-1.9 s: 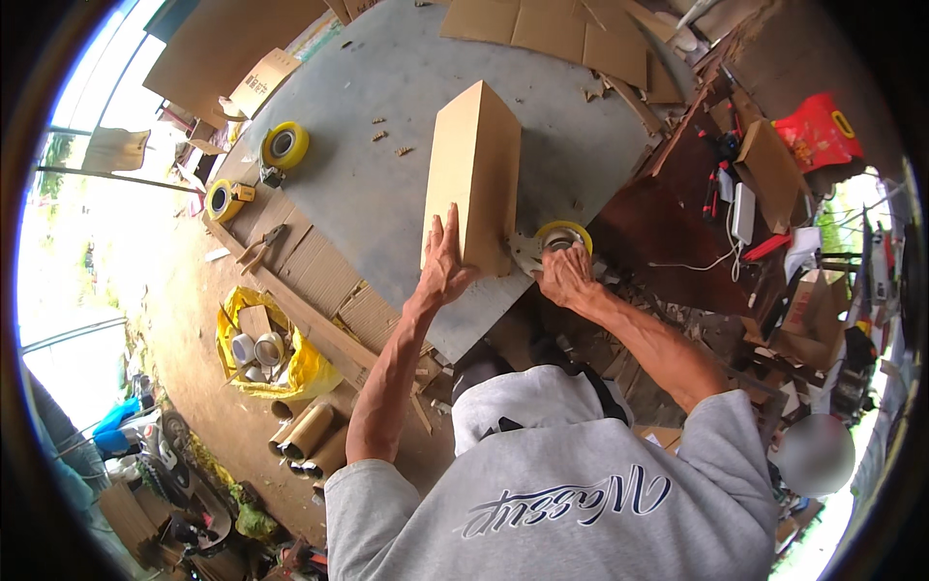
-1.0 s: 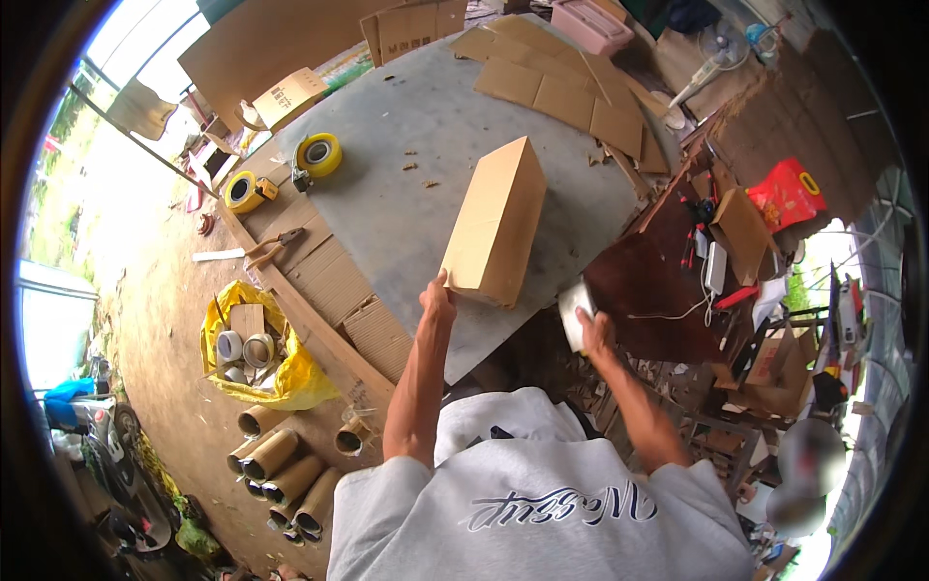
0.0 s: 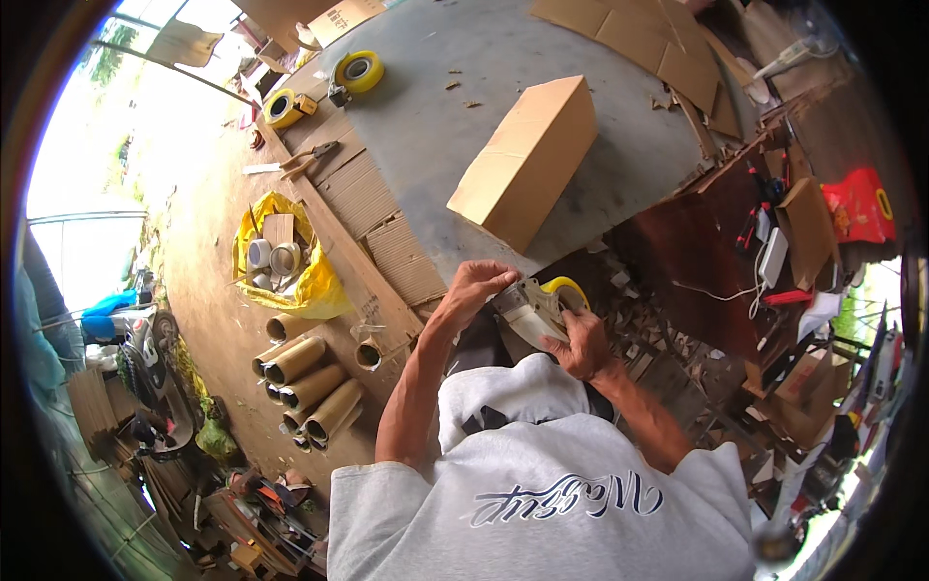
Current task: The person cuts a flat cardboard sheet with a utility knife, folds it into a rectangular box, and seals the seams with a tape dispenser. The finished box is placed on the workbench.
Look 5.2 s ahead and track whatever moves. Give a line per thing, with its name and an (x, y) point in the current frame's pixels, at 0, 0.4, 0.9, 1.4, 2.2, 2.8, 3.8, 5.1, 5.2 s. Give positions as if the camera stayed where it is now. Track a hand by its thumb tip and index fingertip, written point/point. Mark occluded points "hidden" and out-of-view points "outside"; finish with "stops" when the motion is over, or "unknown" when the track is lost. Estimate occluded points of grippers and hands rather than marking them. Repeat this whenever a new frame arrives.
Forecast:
white tape dispenser with yellow tape roll: (543, 309) (468, 275) (473, 273) (483, 275) (578, 287) (576, 256) (600, 273) (511, 258) (510, 257)
left hand: (512, 273)/(515, 272) (458, 229)/(460, 234) (459, 180)/(463, 185) (476, 174)/(463, 153) (499, 222)/(506, 162) (509, 217)/(518, 162) (478, 216)/(468, 207) (463, 181)/(462, 180) (463, 180)/(462, 179)
right hand: (551, 333)/(554, 325) (464, 289)/(488, 292) (452, 292)/(482, 290) (462, 292)/(490, 296) (556, 309)/(576, 297) (554, 255)/(569, 255) (611, 286)/(603, 283) (523, 259)/(521, 271) (523, 257)/(520, 270)

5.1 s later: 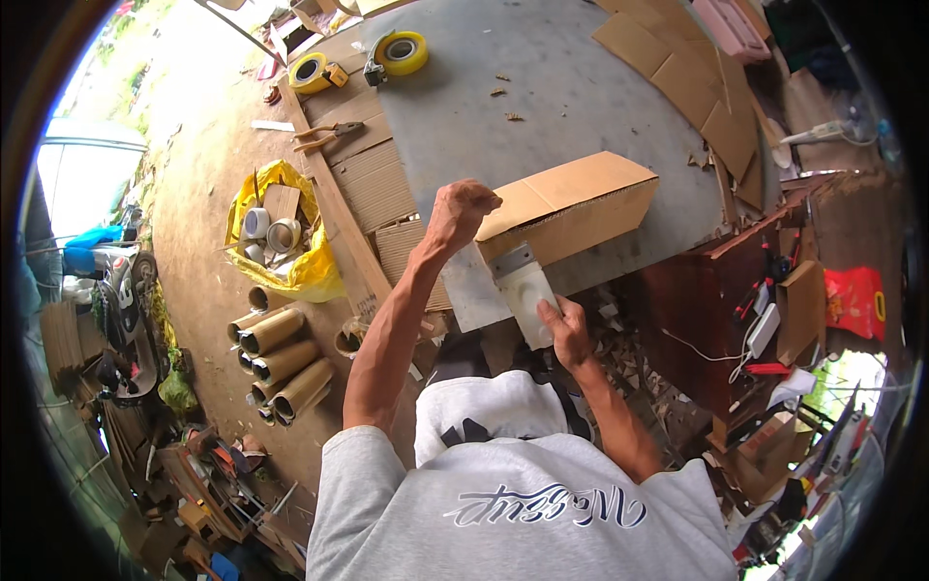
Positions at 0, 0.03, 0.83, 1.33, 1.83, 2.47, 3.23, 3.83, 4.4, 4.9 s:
triangular cardboard box: (566, 211) (566, 211) (566, 211) (566, 208) (567, 209) (574, 219) (554, 179) (582, 224) (587, 227) (581, 217)
white tape dispenser with yellow tape roll: (527, 295) (527, 294) (520, 284) (512, 282) (514, 285) (524, 336) (512, 298) (533, 304) (545, 350) (536, 339)
left hand: (494, 204)/(492, 201) (493, 202)/(492, 200) (491, 203)/(490, 199) (489, 211)/(487, 208) (493, 233)/(501, 215) (543, 222)/(536, 193) (514, 141)/(492, 156) (533, 222)/(520, 205) (558, 237)/(549, 207) (546, 200)/(540, 185)
right hand: (541, 301)/(533, 309) (541, 299)/(533, 307) (535, 290)/(530, 297) (529, 288)/(522, 299) (524, 291)/(519, 298) (535, 341)/(528, 340) (524, 305)/(518, 305) (542, 309)/(535, 304) (554, 356)/(550, 355) (547, 348)/(543, 351)

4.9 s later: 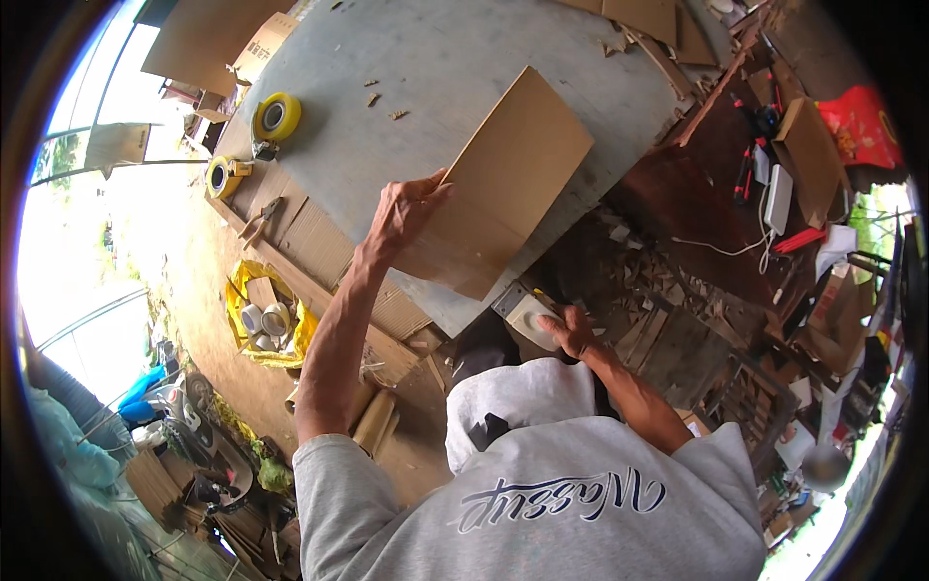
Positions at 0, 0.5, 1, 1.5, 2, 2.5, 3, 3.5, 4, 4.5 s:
triangular cardboard box: (496, 183) (433, 143) (488, 184) (494, 187) (452, 170) (461, 169) (465, 173) (468, 170) (465, 163) (464, 162)
white tape dispenser with yellow tape roll: (528, 314) (435, 257) (477, 295) (547, 324) (515, 305) (471, 270) (501, 290) (499, 286) stops
left hand: (449, 188)/(444, 172) (364, 137)/(368, 155) (475, 223)/(448, 188) (455, 204)/(438, 205) (384, 163)/(379, 183) (398, 184)/(395, 179) (429, 277)/(444, 228) (429, 264)/(455, 229) (442, 256)/(460, 226) (449, 246)/(469, 218)
right hand: (539, 321)/(543, 321) (447, 263)/(448, 262) (489, 298)/(482, 289) (556, 328)/(555, 321) (521, 309)/(526, 306) (479, 275)/(484, 271) (508, 291)/(510, 287) (500, 282)/(522, 292) (486, 272)/(517, 284) (484, 273)/(500, 275)

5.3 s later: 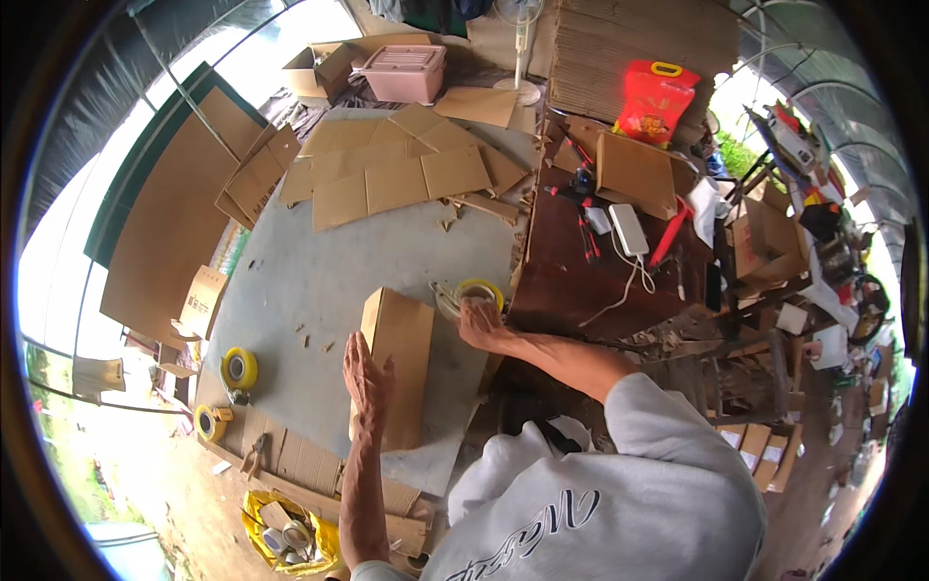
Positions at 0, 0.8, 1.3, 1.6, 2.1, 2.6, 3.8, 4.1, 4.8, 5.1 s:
triangular cardboard box: (395, 366) (393, 386) (395, 380) (391, 380) (380, 409) (381, 422) (388, 423) (384, 419) (389, 421) (391, 427)
white tape dispenser with yellow tape roll: (470, 299) (469, 278) stops
red and black utility knife: (588, 238) (590, 256) (521, 324) (467, 343) (425, 367) (419, 380) (533, 289) (465, 333) (517, 342) (453, 373)
left hand: (389, 360)/(362, 336) (383, 382)/(368, 365) (383, 387)/(373, 369) (390, 384)/(376, 366) (403, 381)/(389, 373) (407, 382)/(396, 386) (408, 377)/(398, 385) (406, 379)/(395, 386) (364, 480)/(333, 492) (371, 495)/(380, 504)
right hand: (459, 327)/(468, 317) (587, 257)/(597, 243) (525, 342)/(523, 335) (478, 354)/(473, 358) (441, 373)/(443, 368) (432, 386)/(441, 377) (519, 305)/(523, 298) (453, 348)/(465, 331) (512, 351)/(515, 340) (444, 381)/(448, 370)

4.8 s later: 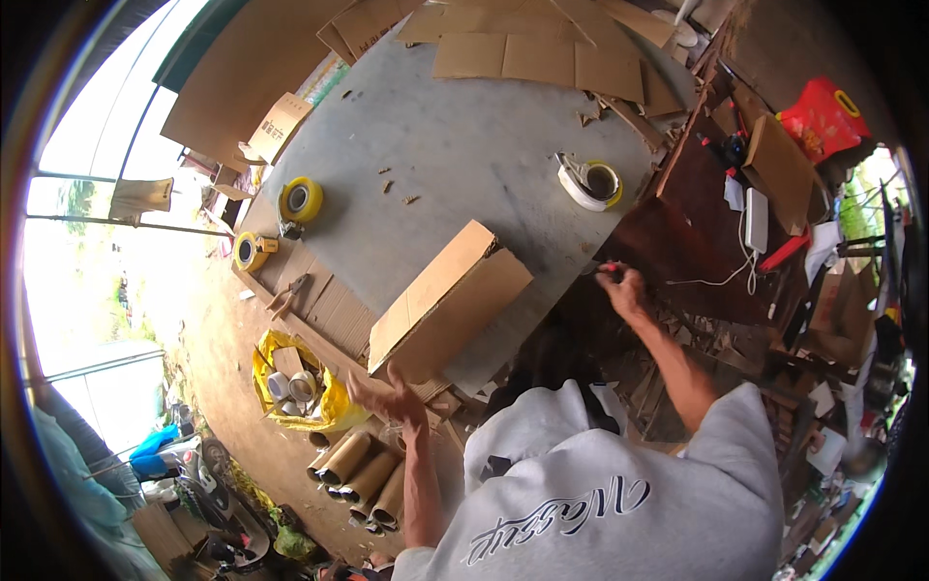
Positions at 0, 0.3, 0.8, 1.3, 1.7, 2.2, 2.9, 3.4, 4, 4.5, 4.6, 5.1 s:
red and black utility knife: (608, 269) (532, 274) (517, 245) (512, 267) (516, 266) (569, 283) (527, 258) (506, 249) (686, 200) (604, 212) (547, 236) (514, 246)
left hand: (397, 359)/(359, 364) (395, 373)/(400, 383) (402, 337)/(386, 335) (433, 325)/(415, 306) (431, 325)/(415, 308) (408, 356)/(371, 350) (397, 342)/(383, 326) (399, 344)/(384, 327) (392, 348)/(379, 328) (412, 340)/(393, 317) (431, 325)/(418, 300) (441, 310)/(428, 289)
right hand: (598, 275)/(605, 265) (518, 277)/(526, 267) (528, 255)/(539, 250) (523, 278)/(535, 275) (531, 270)/(544, 265) (552, 280)/(559, 272) (527, 260)/(535, 260) (515, 253)/(526, 252) (681, 196)/(690, 193) (591, 228)/(597, 225) (542, 257)/(550, 254) (518, 266)/(529, 266)

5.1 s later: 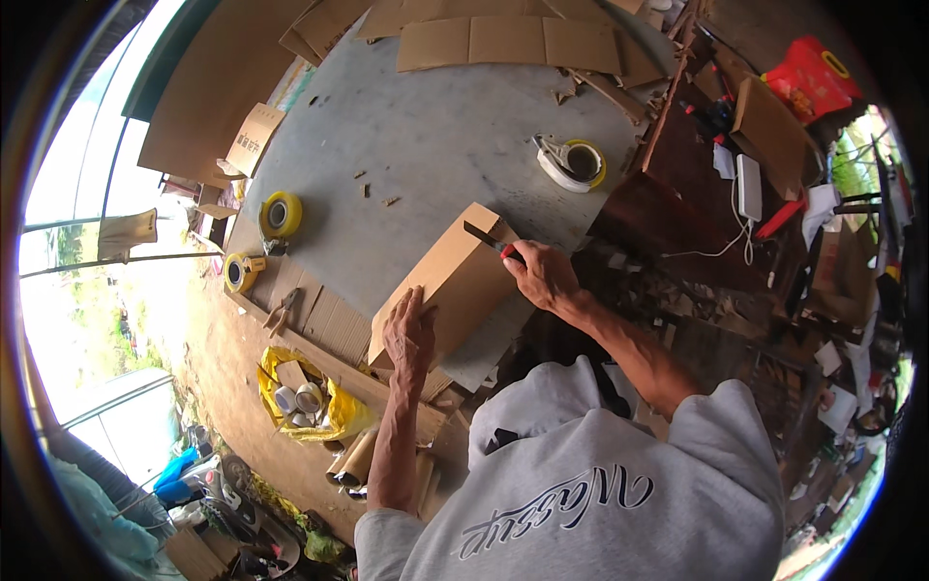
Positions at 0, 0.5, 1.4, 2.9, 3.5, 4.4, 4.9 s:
triangular cardboard box: (446, 288) (446, 286) (455, 279) (452, 297) (451, 299) (480, 300) (464, 306)
red and black utility knife: (498, 245) (496, 247) (698, 168) (694, 175) stops
left hand: (433, 310)/(418, 290) (433, 311)/(419, 291) (498, 239)/(495, 220) (425, 324)/(416, 308) (415, 314)/(415, 297) (421, 225)/(443, 224) (408, 241)/(414, 244)
right hand: (507, 260)/(518, 257) (514, 258)/(523, 253) (688, 179)/(697, 167) (487, 255)/(463, 248) (426, 234)/(424, 227) (442, 248)/(451, 239) (436, 247)/(422, 237)

